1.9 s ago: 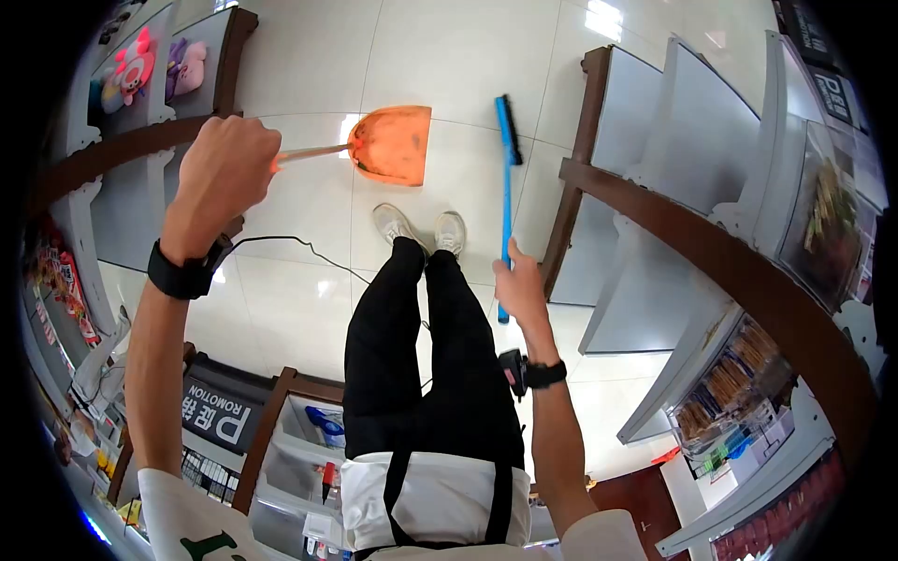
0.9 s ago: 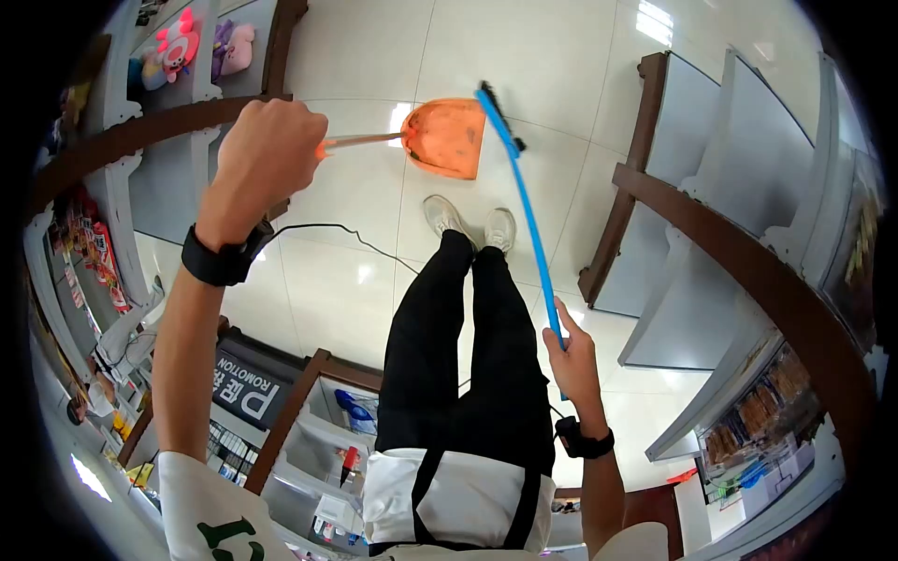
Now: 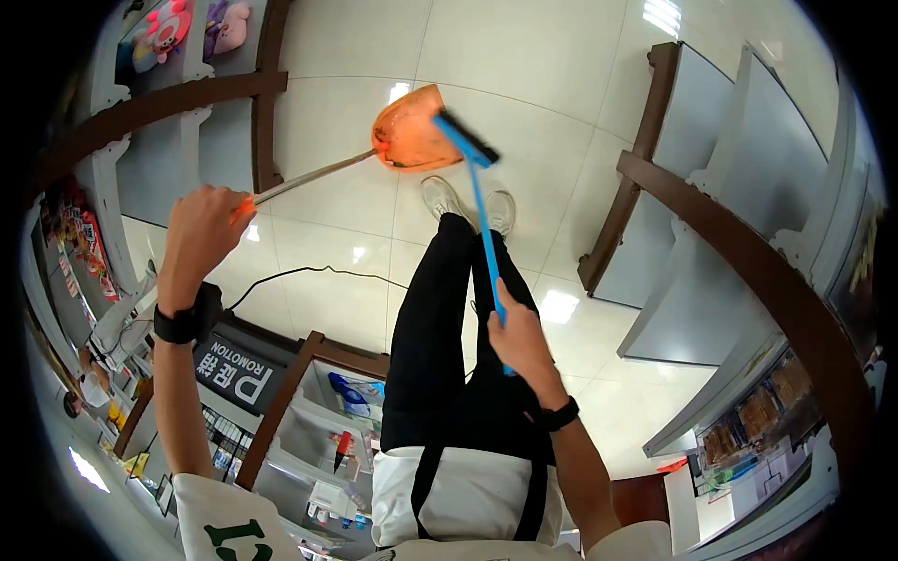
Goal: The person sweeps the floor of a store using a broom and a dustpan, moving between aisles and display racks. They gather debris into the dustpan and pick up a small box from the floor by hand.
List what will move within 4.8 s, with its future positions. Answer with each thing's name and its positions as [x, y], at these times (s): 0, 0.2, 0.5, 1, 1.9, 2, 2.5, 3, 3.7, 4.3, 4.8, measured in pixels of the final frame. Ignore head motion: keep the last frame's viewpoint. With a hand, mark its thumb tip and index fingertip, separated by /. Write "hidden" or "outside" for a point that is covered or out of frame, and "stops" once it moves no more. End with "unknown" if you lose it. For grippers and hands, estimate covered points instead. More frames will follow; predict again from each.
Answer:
orange long-handled dustpan: [411, 133] [404, 134] [380, 146] [344, 164] [298, 170] [286, 172] [282, 180] [276, 200] [283, 196] outside hidden
blue broom: [481, 210] [478, 199] [566, 159] [397, 223] [431, 127] [392, 172] [358, 193] [430, 233] [525, 86] [647, 13] outside
left hand: [246, 210]/[242, 202] [241, 220]/[235, 215] [216, 262]/[215, 247] [213, 262]/[210, 253] [232, 291]/[230, 297] [233, 291]/[229, 296] [234, 311]/[230, 312] [261, 352]/[263, 361] [288, 346]/[294, 362] [272, 188]/[278, 213] outside
right hand: [497, 315]/[509, 282] [523, 318]/[530, 289] [559, 248]/[573, 222] [444, 298]/[445, 278] [474, 191]/[475, 169] [445, 236]/[449, 219] [416, 304]/[423, 274] [491, 355]/[496, 365] [540, 282]/[538, 271] [657, 93]/[656, 120] outside/[714, 6]

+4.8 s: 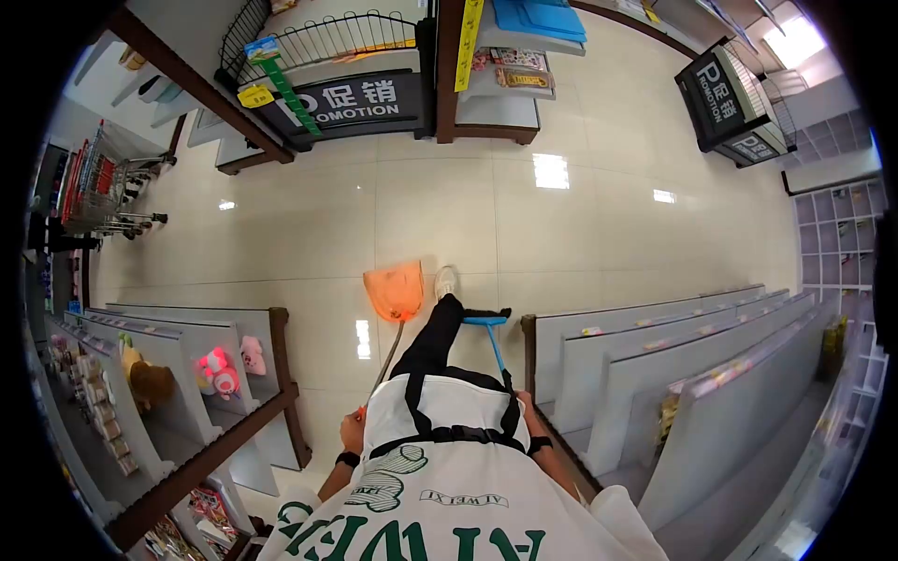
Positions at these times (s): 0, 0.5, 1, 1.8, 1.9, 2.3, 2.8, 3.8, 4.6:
orange long-handled dustpan: [394, 292] [426, 193] [453, 144] [448, 128] [445, 127] [435, 123] [437, 121] [398, 142] [299, 189]
blue broom: [497, 346] [530, 215] [529, 210] [531, 144] [525, 146] [482, 164] [491, 152] [433, 158] [377, 157]
left hand: [365, 404]/[363, 413] [374, 278]/[365, 292] [396, 180]/[385, 184] [401, 151]/[391, 154] [400, 151]/[390, 154] [398, 149]/[388, 151] [401, 145]/[392, 146] [371, 190]/[364, 190] [283, 241]/[278, 245]
right hand: [505, 387]/[507, 392] [541, 271]/[538, 274] [547, 257]/[552, 248] [543, 167]/[545, 164] [534, 170]/[537, 166] [517, 183]/[519, 179] [510, 176]/[511, 173] [467, 177]/[467, 173] [391, 182]/[394, 171]

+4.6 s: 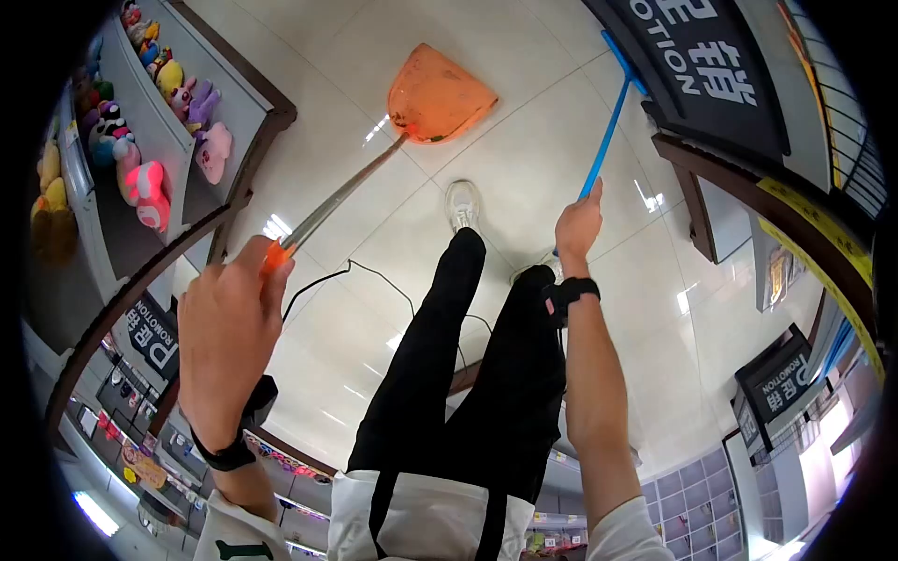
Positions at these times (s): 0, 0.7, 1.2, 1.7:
orange long-handled dustpan: [436, 97] [423, 82] [455, 88] [457, 95]
left hand: [284, 264]/[268, 253] [243, 212]/[234, 200] [265, 196]/[257, 182] [259, 200]/[250, 181]
right hand: [584, 191]/[603, 177] [571, 219]/[588, 201] [595, 181]/[618, 167] [583, 165]/[600, 154]

